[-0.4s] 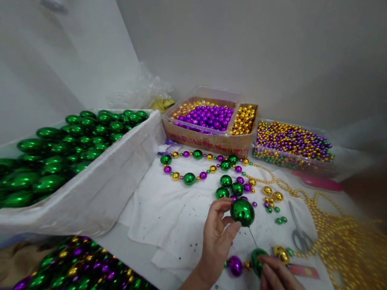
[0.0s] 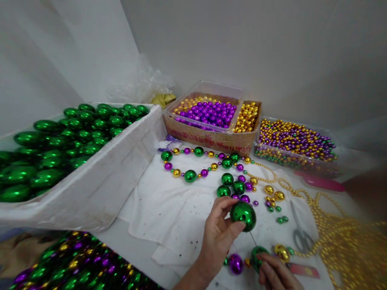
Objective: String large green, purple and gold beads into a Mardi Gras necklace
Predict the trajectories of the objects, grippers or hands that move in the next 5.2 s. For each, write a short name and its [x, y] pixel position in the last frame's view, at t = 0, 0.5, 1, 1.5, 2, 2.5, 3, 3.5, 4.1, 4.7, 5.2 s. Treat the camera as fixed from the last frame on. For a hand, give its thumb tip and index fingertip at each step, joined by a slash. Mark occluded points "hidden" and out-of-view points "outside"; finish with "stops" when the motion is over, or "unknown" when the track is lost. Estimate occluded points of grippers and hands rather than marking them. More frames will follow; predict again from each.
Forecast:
large green bead: [243, 216] [242, 215] [238, 213] [230, 212] [229, 211] [214, 212] [254, 236] stops
long beading needle: hidden hidden [264, 236] [263, 228] [255, 226] [237, 226] [239, 224] [308, 230] [284, 229] [278, 224] [281, 205]
small gold bead: hidden hidden hidden hidden hidden hidden hidden hidden [253, 190] [254, 194] [258, 219]
left hand: [244, 224]/[238, 204] [241, 221]/[238, 202] [232, 206]/[236, 208] [229, 206]/[237, 208] [227, 207]/[235, 209] [211, 196]/[221, 197] [230, 203]/[241, 193] [264, 192]/[267, 197] [260, 193]/[262, 189] [264, 198]/[261, 191] [287, 206]/[290, 210]

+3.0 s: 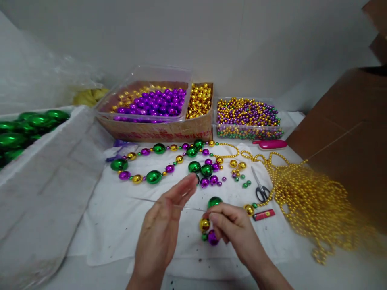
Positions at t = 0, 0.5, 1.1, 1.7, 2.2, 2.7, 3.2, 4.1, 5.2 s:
long beading needle: [197, 209] [257, 189] [242, 195] [237, 193] [234, 177] [255, 189] [250, 194] [232, 202] [237, 202]
small gold bead: hidden hidden [220, 171] [221, 175] [228, 194] [236, 215] stops
medium purple bead: hidden hidden hidden hidden hidden [206, 182] [209, 180] [215, 176] [224, 182]
left hand: [172, 197]/[187, 182] [228, 170]/[230, 173] [219, 172]/[222, 168] [222, 176]/[221, 170] [237, 177]/[240, 179] [231, 172]/[235, 172] [219, 182]/[220, 176] [212, 174]/[212, 174] [221, 183]/[218, 171]
right hand: [210, 211]/[205, 220] [264, 200]/[254, 198] [264, 217]/[255, 211] [257, 216]/[249, 212] [249, 197]/[244, 189] [264, 201]/[259, 202] [257, 206]/[252, 209] [251, 232]/[244, 221] [250, 223]/[245, 217]

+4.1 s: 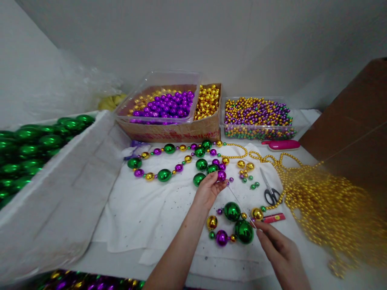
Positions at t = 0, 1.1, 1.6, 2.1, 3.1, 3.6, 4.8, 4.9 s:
long beading needle: [238, 202] [244, 202] [243, 202] [242, 203] [240, 194] [233, 193] [233, 195] [235, 197]
medium purple bead: [221, 176] [227, 182] [222, 183] [221, 181] [222, 186] [222, 188] [225, 188] [226, 194]
left hand: [219, 173]/[219, 173] [226, 183]/[224, 170] [223, 183]/[222, 175] [223, 183]/[218, 174] [219, 182]/[222, 184] [219, 184]/[221, 183] [220, 184]/[225, 181] [219, 183]/[226, 182]
right hand: [256, 234]/[250, 222] [256, 225]/[251, 218] unknown

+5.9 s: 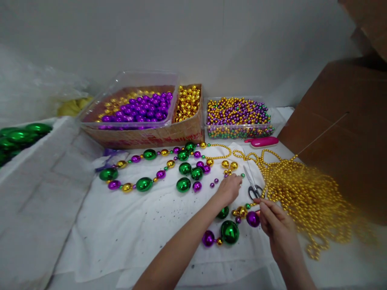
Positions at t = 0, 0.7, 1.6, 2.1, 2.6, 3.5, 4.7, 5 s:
long beading needle: [254, 192] [235, 198] [239, 202] [240, 195] [235, 205] [238, 203] [208, 171] [236, 147]
medium purple bead: [253, 218] [253, 218] [253, 218] [253, 218] [253, 218] [253, 218] [221, 201] [213, 209]
small green bead: hidden [218, 178] [246, 189] [249, 207] [243, 215] [246, 218] [220, 207] [211, 203]
medium gold bead: [210, 161] [210, 161] [214, 161] [216, 161] [211, 175] [222, 188] [223, 194] [219, 193]
left hand: [242, 188]/[244, 186] [218, 178]/[221, 176] [223, 168]/[224, 165] [214, 159]/[218, 158] [208, 173]/[211, 172] [222, 191]/[224, 180] [191, 156]/[206, 142] [227, 212]/[228, 205]
right hand: [261, 204]/[256, 200] [252, 224]/[247, 214] [255, 212]/[252, 214] [254, 219]/[250, 219] [251, 227]/[245, 226] [250, 227]/[249, 223] [219, 180]/[215, 185] [229, 161]/[224, 164]

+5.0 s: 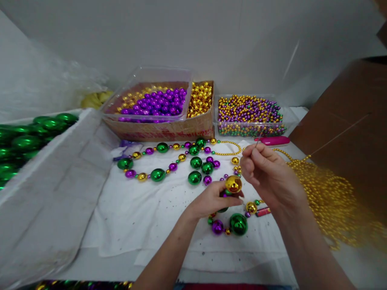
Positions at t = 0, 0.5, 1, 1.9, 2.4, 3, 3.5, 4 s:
large green bead: [223, 209] [195, 236] [202, 242] stops
large green bead: [195, 177] [195, 177] [195, 177] [195, 177] [195, 177] [195, 178] [193, 178] [202, 180]
long beading needle: [259, 139] [240, 159] [247, 182] [237, 201] [235, 201] [230, 193] [231, 194] [228, 207]
partly strung bead necklace: [227, 231] [221, 237] [227, 239] stops
small gold bead: hidden [194, 220] [199, 225] stops
medium purple bead: [229, 199] [217, 210] [207, 219] stops
small green bead: [228, 192] [202, 202] [217, 215] stops
medium gold bead: [233, 184] [210, 196] [227, 221] stops
small purple bead: [220, 180] [220, 180] [220, 180] [221, 179] [220, 181] [240, 208] [239, 207] [236, 219]
left hand: [242, 202]/[241, 196] [210, 205]/[208, 209] [218, 186]/[220, 188] [221, 180]/[223, 174] [222, 183]/[221, 174] [199, 183]/[196, 171] [188, 176]/[192, 176] [196, 178]/[202, 176]
right hand: [251, 151]/[245, 155] [249, 163]/[247, 165] [246, 194]/[242, 197] [254, 224]/[248, 215] [252, 225]/[245, 217] [244, 214]/[243, 217] [244, 214]/[243, 217] [243, 225]/[240, 225]

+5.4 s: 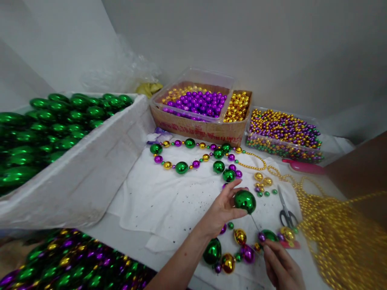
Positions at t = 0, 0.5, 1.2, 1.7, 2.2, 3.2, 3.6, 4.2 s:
large green bead: [244, 201] [250, 208] [241, 211] [254, 214] [256, 229] hidden hidden hidden
long beading needle: [255, 225] [253, 224] [249, 222] [254, 182] [291, 186] [241, 214] [239, 220] hidden
partly strung bead necklace: [238, 257] [238, 257] [238, 257] [238, 257] [238, 253] [242, 226] [238, 227] [232, 225]
small purple bead: [262, 238] [258, 234] [253, 227] hidden hidden hidden hidden hidden
left hand: [247, 215]/[241, 182] [256, 232]/[248, 186] [236, 197]/[243, 195] [261, 185]/[279, 190] [267, 227]/[271, 212] [226, 211]/[228, 217] [221, 216]/[223, 223] [224, 217]/[226, 214]

